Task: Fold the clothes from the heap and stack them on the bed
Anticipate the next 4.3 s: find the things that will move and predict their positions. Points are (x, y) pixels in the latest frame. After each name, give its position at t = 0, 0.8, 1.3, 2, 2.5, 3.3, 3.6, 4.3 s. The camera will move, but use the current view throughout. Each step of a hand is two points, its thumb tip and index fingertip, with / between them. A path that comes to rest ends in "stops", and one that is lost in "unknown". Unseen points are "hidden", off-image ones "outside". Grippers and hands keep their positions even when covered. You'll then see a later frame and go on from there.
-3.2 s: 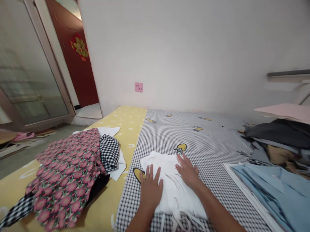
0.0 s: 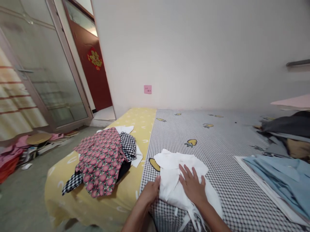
white blouse with ties: (180, 180) (181, 181) (180, 180) (177, 173) (179, 180) (180, 179) (179, 179) (183, 180)
left hand: (161, 175)/(159, 193) (164, 160)/(165, 154) (158, 163)/(162, 166) (200, 195)/(200, 194) (162, 165)/(163, 166) (163, 156)/(164, 159) (152, 155)/(156, 156) (148, 178)/(149, 175)

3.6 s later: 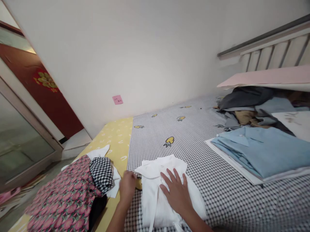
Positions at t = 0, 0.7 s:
left hand: (132, 176)/(136, 174) (131, 208)/(133, 201)
right hand: (162, 184)/(161, 173) (209, 190)/(205, 184)

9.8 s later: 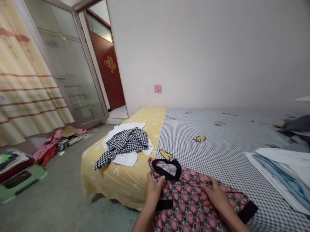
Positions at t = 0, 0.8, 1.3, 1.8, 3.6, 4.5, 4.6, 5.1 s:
pink floral shirt with black collar: (190, 203) hidden hidden hidden (190, 170) (187, 155) (188, 154) (188, 162)

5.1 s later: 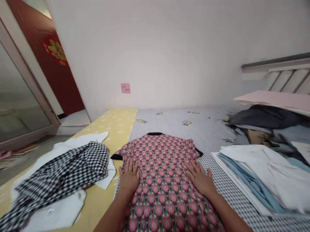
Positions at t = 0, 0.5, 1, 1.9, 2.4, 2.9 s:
pink floral shirt with black collar: (162, 180) (165, 209) (162, 204) (164, 208) (164, 213) (166, 200)
left hand: (137, 170)/(137, 161) outside/(136, 217) outside/(132, 231) outside/(132, 230) outside outside
right hand: (187, 171)/(185, 162) (204, 231)/(197, 208) outside outside (179, 204)/(174, 185) (139, 230)/(133, 206)

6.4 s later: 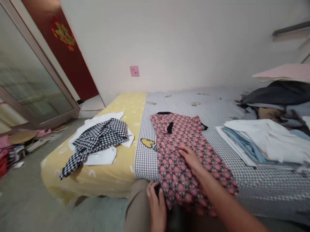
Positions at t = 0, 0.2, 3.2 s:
pink floral shirt with black collar: (186, 158) (186, 159) (185, 146)
left hand: (158, 189)/(157, 187) (158, 187)/(164, 184) unknown
right hand: (179, 152)/(176, 149) (180, 173)/(180, 171) (152, 139)/(152, 136)

